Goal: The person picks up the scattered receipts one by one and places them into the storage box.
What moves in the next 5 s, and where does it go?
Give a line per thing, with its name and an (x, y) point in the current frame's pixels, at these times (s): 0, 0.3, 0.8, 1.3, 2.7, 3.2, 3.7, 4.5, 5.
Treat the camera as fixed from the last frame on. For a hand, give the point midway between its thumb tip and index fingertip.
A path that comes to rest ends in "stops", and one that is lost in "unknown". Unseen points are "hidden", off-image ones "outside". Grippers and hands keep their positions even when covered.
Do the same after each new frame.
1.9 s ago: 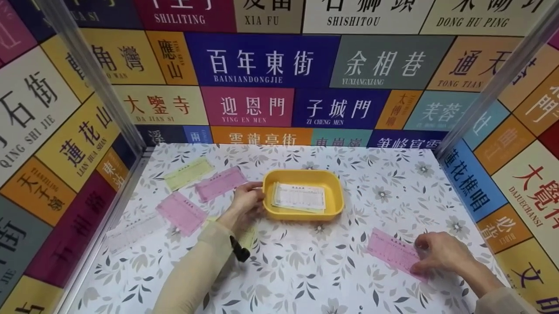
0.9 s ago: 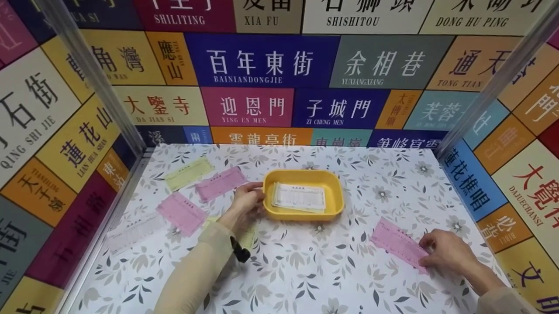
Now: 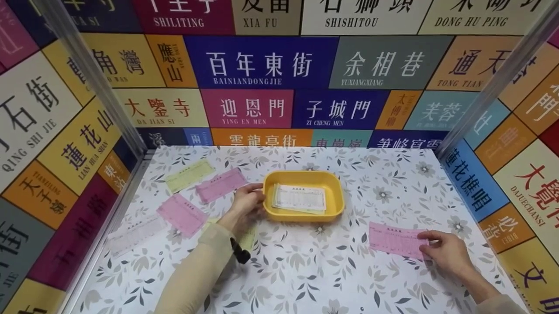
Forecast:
pink receipt: (399, 242) (397, 229) (390, 214) (371, 198) (301, 191) (301, 196) stops
right hand: (426, 238) (427, 230) (419, 216) (402, 199) (327, 185) (331, 178) (346, 177) (343, 185) (344, 184)

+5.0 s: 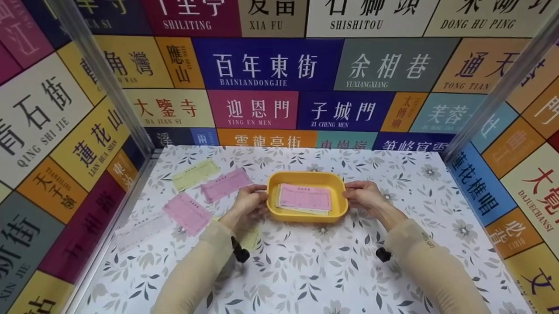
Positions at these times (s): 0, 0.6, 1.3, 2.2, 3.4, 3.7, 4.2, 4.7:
pink receipt: (226, 185) (226, 185) (226, 185) (230, 182) (225, 177) (228, 172) (249, 170) (280, 181)
left hand: (273, 189) (243, 177) (212, 180) (216, 184) (210, 178) (215, 173) (234, 168) (263, 175)

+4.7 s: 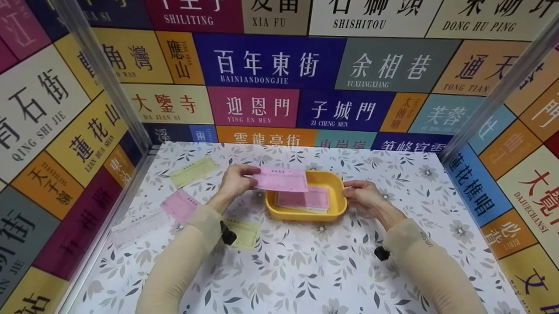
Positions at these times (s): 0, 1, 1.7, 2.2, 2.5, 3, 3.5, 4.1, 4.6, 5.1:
pink receipt: (280, 180) (296, 196) (310, 199) stops
yellow receipt: (242, 234) (242, 234) (242, 234) (242, 234) (242, 234) (242, 234) (242, 234) (235, 226) (235, 228) (237, 222)
left hand: (263, 173) (285, 176) (289, 176) (270, 172) (257, 173) (227, 174) (214, 195) (221, 211) stops

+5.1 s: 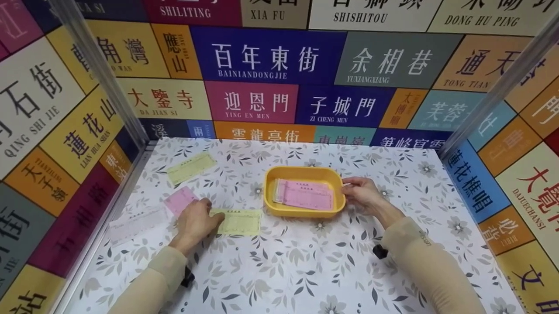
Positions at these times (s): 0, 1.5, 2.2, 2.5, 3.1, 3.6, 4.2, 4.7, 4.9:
yellow receipt: (236, 222) (229, 211) (231, 196) (233, 185) (264, 177) (294, 184) (304, 191) (310, 198) (310, 198)
left hand: (222, 208) (217, 195) (216, 187) (218, 176) (250, 167) (283, 172) (296, 177) (289, 173) (283, 171)

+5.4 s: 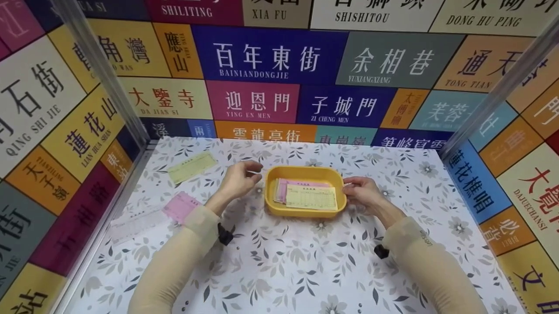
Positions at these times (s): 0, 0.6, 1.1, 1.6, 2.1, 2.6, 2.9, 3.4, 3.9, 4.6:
pink receipt: (183, 208) (183, 208) (183, 208) (183, 208) (196, 210) (197, 207) (199, 207) (196, 210) (202, 204) (207, 181)
left hand: (268, 168) (229, 167) (201, 179) (186, 189) (185, 194) (185, 192) (184, 190) (183, 194) (187, 186) (188, 171)

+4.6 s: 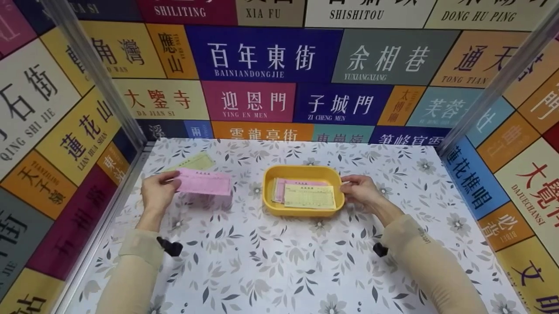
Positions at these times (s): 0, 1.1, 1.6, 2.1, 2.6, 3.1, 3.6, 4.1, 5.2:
pink receipt: (203, 182) (262, 174) (290, 181) (304, 187) (307, 194) stops
left hand: (185, 172) (244, 167) (273, 170) (292, 173) (296, 177) (280, 175) (257, 175) (225, 179) (130, 220)

